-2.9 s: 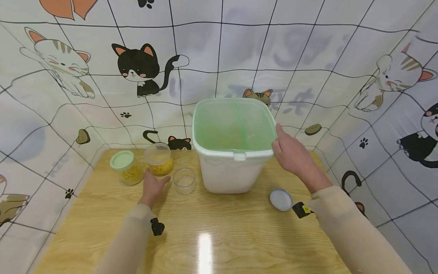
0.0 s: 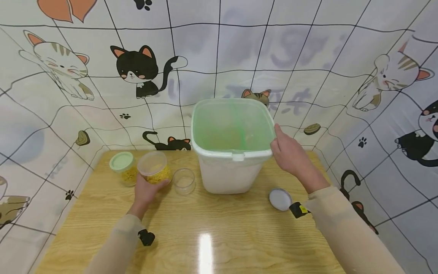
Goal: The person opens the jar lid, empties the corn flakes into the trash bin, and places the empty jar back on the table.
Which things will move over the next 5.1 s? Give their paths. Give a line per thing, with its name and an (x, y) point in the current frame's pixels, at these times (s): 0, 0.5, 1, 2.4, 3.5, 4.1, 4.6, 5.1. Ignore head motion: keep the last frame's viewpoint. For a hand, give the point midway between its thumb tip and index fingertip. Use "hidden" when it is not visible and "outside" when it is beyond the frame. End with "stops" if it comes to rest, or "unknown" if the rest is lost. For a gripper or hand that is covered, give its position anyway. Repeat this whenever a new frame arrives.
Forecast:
clear plastic corn flakes jar: (155, 169) (154, 168) (162, 173) (197, 204) (206, 208) (208, 210) (209, 211) (208, 217)
translucent round jar lid: (152, 163) (152, 161) (162, 166) (201, 199) (215, 204) (219, 202) (218, 204) (215, 214)
left hand: (159, 174) (157, 171) (165, 176) (197, 206) (209, 209) (210, 212) (211, 213) (212, 218)
right hand: (279, 130) (279, 129) (280, 129) (272, 184) (216, 203) (220, 202) (219, 206) (217, 214)

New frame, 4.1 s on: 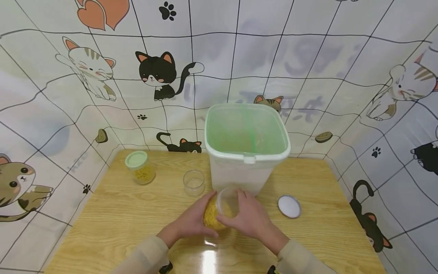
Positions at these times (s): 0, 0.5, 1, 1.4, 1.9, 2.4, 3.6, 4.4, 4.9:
translucent round jar lid: (229, 203) (228, 205) (225, 214) (227, 212) (229, 210) stops
right hand: (230, 203) (229, 207) (227, 215) (227, 214) (228, 209) (227, 205) (228, 207) (229, 201) (224, 209)

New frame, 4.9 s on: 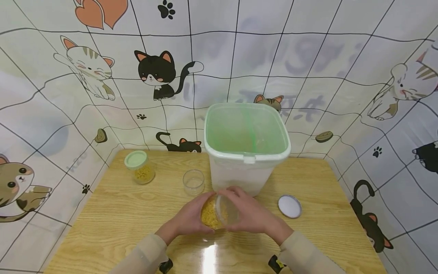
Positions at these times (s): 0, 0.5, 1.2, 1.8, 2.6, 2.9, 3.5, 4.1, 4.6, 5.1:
clear plastic corn flakes jar: (216, 212) (217, 212) (216, 211) (214, 210) (214, 210) (214, 210) (214, 210) (212, 210) (208, 208) (194, 196)
translucent round jar lid: (228, 209) (230, 208) (230, 209) (245, 213) (263, 215) (262, 213) (262, 216) stops
right hand: (224, 209) (229, 205) (230, 211) (244, 213) (264, 212) (265, 210) (270, 219) (270, 220) (273, 211) (283, 201)

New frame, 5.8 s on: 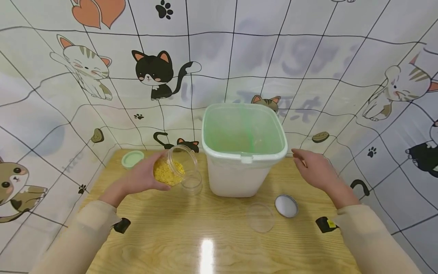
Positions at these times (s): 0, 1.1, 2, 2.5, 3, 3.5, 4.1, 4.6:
clear plastic corn flakes jar: (174, 167) (174, 131) (188, 112) (195, 110) (199, 110) (200, 109) (203, 109) (205, 109)
left hand: (174, 170) (172, 134) (186, 115) (191, 112) (196, 109) (197, 107) (199, 107) (202, 108)
right hand: (296, 155) (286, 132) unknown

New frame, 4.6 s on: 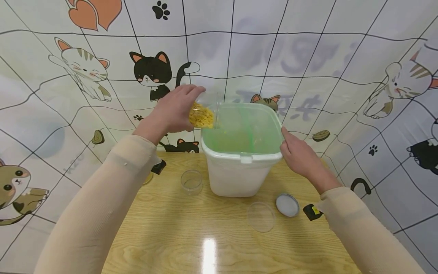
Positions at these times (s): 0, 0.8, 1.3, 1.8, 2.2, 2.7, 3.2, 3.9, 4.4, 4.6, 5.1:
clear plastic corn flakes jar: (204, 110) (207, 113) (209, 113) (210, 114) (210, 115) (211, 116) (212, 116) (215, 116) stops
left hand: (201, 108) (206, 110) (205, 111) (206, 111) (207, 111) (208, 111) (208, 110) (209, 107) stops

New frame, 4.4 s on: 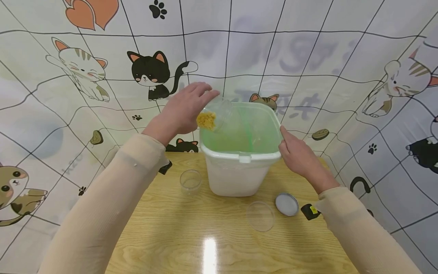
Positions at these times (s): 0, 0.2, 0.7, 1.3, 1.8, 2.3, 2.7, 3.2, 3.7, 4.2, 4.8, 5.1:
clear plastic corn flakes jar: (214, 114) (215, 114) (215, 114) (216, 115) (216, 115) (217, 115) (216, 117) (217, 117) (215, 117) (206, 114) (193, 114) (179, 118)
left hand: (207, 105) (208, 105) (207, 105) (208, 105) (209, 105) (209, 105) (208, 105) (208, 106) (206, 107) (203, 111) (192, 115) (178, 121)

